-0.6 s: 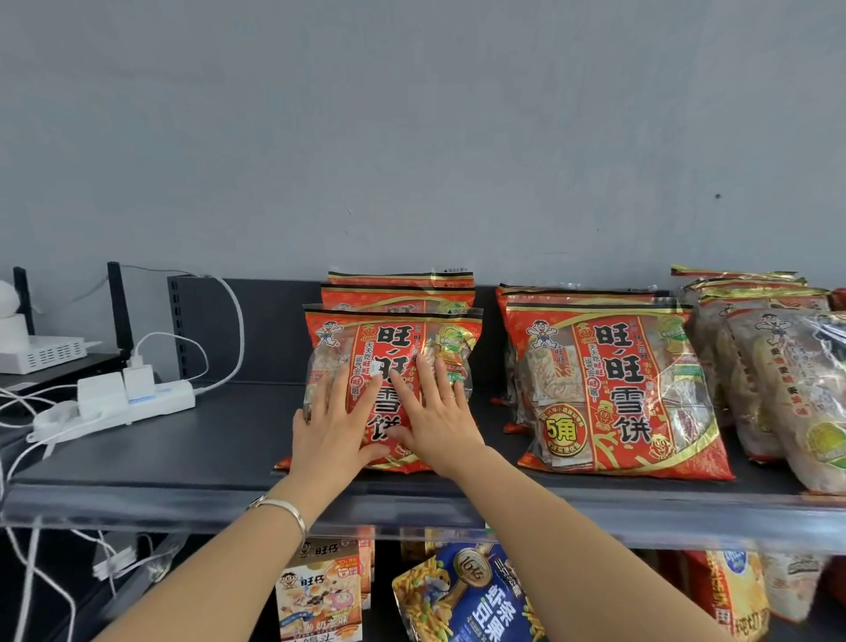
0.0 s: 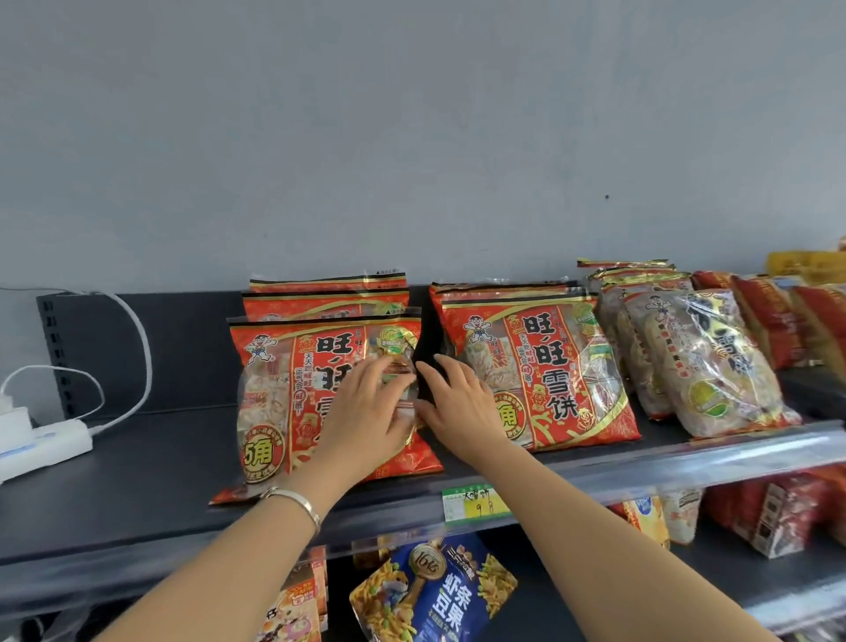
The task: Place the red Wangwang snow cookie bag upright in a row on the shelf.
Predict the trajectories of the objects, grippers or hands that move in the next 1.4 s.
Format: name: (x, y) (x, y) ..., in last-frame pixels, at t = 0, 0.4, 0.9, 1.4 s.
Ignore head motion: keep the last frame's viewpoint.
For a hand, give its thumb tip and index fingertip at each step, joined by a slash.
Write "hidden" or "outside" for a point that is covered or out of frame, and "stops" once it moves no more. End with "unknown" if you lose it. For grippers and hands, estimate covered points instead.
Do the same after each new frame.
left hand: (409, 412)/(410, 369) (513, 429)/(498, 375) (523, 430)/(493, 377) (521, 429)/(489, 380)
right hand: (415, 396)/(418, 356) (534, 397)/(552, 363) (562, 411)/(600, 380) (564, 415)/(589, 377)

